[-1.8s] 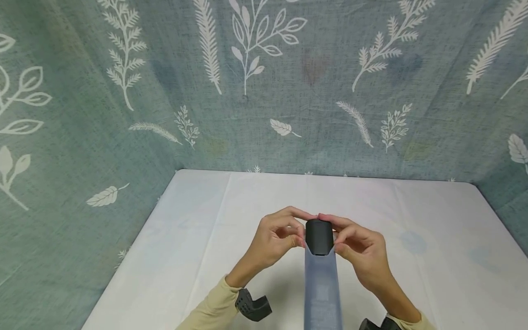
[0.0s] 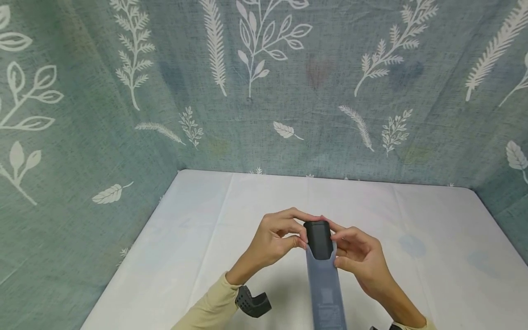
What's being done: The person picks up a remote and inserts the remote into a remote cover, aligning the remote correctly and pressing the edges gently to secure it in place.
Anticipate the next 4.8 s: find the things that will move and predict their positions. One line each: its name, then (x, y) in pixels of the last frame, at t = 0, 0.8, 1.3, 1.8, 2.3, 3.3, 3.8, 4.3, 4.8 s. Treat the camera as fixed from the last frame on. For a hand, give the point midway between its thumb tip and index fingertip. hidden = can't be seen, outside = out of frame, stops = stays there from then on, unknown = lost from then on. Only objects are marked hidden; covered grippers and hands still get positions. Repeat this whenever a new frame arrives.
black remote control: (324, 278) (311, 267) (314, 272) (313, 259) (321, 262) (320, 258) (318, 270) (322, 264) (324, 253)
translucent silicone remote cover: (326, 288) (308, 280) (311, 282) (310, 269) (321, 268) (320, 267) (316, 278) (321, 273) (324, 262)
left hand: (298, 243) (299, 237) (304, 238) (310, 233) (314, 234) (302, 227) (303, 234) (304, 228) (305, 222)
right hand: (322, 248) (321, 252) (324, 251) (317, 242) (322, 226) (323, 232) (328, 230) (325, 222) (324, 222)

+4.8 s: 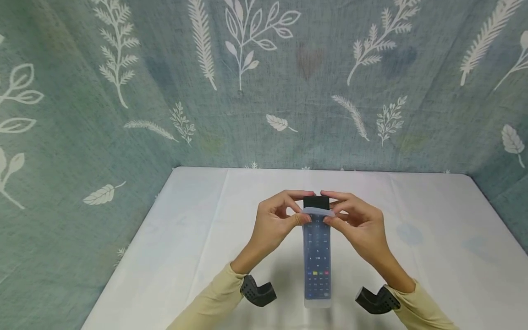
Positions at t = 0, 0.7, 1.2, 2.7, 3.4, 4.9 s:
black remote control: (317, 247) (313, 246) (309, 235) (316, 238) (314, 236) (324, 230)
translucent silicone remote cover: (317, 257) (313, 250) (309, 239) (316, 244) (314, 238) (324, 232)
left hand: (297, 217) (292, 197) (296, 192) (295, 204) (294, 192) (299, 187)
right hand: (317, 216) (314, 200) (317, 191) (316, 200) (314, 190) (321, 183)

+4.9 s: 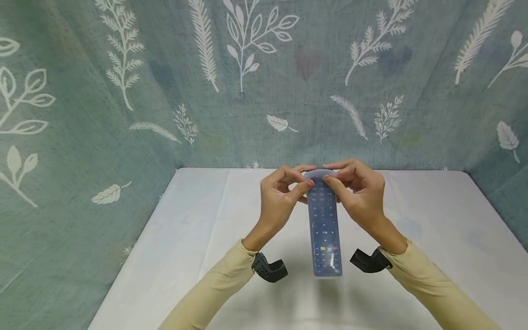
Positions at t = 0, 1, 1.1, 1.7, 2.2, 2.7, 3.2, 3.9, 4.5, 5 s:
black remote control: (323, 224) (312, 223) (311, 222) (314, 225) (318, 234) (318, 241) (317, 249) (307, 250) (307, 252) (309, 246)
translucent silicone remote cover: (323, 225) (312, 225) (311, 224) (313, 228) (318, 240) (318, 247) (318, 257) (307, 258) (306, 258) (308, 251)
left hand: (299, 183) (297, 189) (301, 190) (301, 196) (296, 200) (305, 208) (300, 210) (292, 214) (294, 211) (297, 208)
right hand: (320, 178) (316, 195) (317, 194) (316, 193) (315, 205) (321, 208) (315, 208) (304, 215) (304, 224) (306, 216)

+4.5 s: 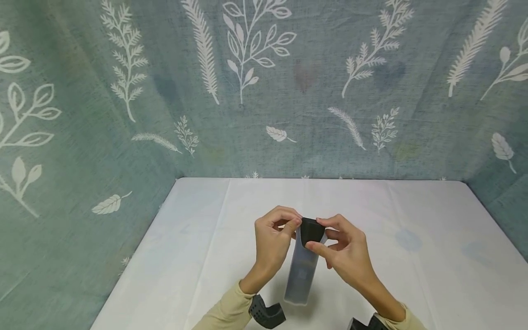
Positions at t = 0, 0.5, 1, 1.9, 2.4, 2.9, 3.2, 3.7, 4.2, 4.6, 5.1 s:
black remote control: (304, 261) (307, 255) (306, 262) (308, 248) (306, 252) (301, 247) (302, 245) (307, 247) (312, 249) stops
translucent silicone remote cover: (304, 267) (306, 260) (305, 269) (308, 254) (305, 257) (299, 251) (300, 250) (306, 250) (312, 253) (317, 251) (316, 249)
left hand: (291, 219) (294, 217) (294, 219) (294, 228) (294, 225) (296, 223) (300, 224) (303, 224) (300, 224) (296, 226) (293, 229)
right hand: (302, 233) (304, 225) (312, 233) (310, 237) (311, 238) (314, 227) (317, 224) (316, 228) (314, 227) (312, 227) (308, 225)

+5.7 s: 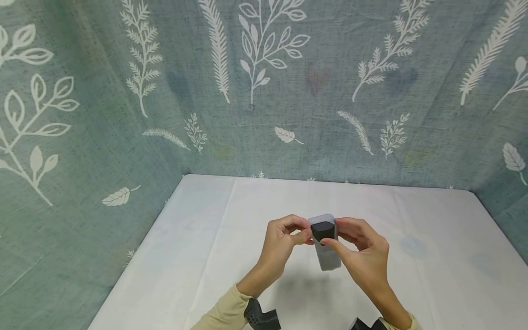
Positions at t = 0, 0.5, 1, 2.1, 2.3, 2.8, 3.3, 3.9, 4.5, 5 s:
black remote control: (326, 244) (331, 244) (326, 249) (317, 247) (318, 249) (309, 255) (307, 254) (311, 256) (310, 260) (310, 265)
translucent silicone remote cover: (327, 247) (332, 246) (326, 252) (316, 250) (317, 251) (309, 257) (307, 255) (311, 257) (310, 261) (310, 266)
left hand: (302, 229) (303, 226) (299, 224) (306, 226) (305, 229) (302, 231) (305, 232) (306, 235) stops

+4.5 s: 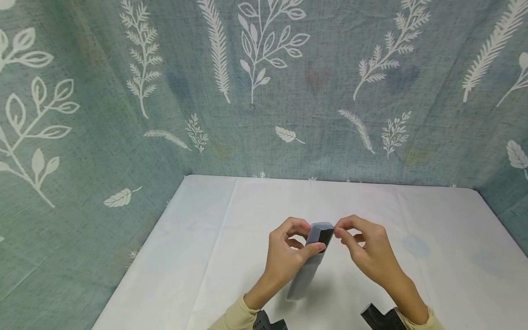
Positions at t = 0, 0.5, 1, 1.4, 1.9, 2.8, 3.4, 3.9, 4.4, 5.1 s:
black remote control: (311, 260) (312, 266) (313, 267) (313, 273) (315, 262) (317, 256) (323, 239) (328, 239) (325, 229) (322, 226)
translucent silicone remote cover: (311, 261) (312, 267) (313, 268) (313, 274) (315, 263) (317, 257) (324, 237) (328, 240) (325, 231) (322, 228)
left hand: (308, 236) (308, 239) (308, 235) (311, 236) (308, 235) (311, 234) (312, 237) (310, 236) (303, 220) (303, 220)
right hand: (324, 231) (324, 238) (327, 229) (326, 234) (330, 236) (328, 237) (317, 231) (321, 229) (326, 219) (320, 220)

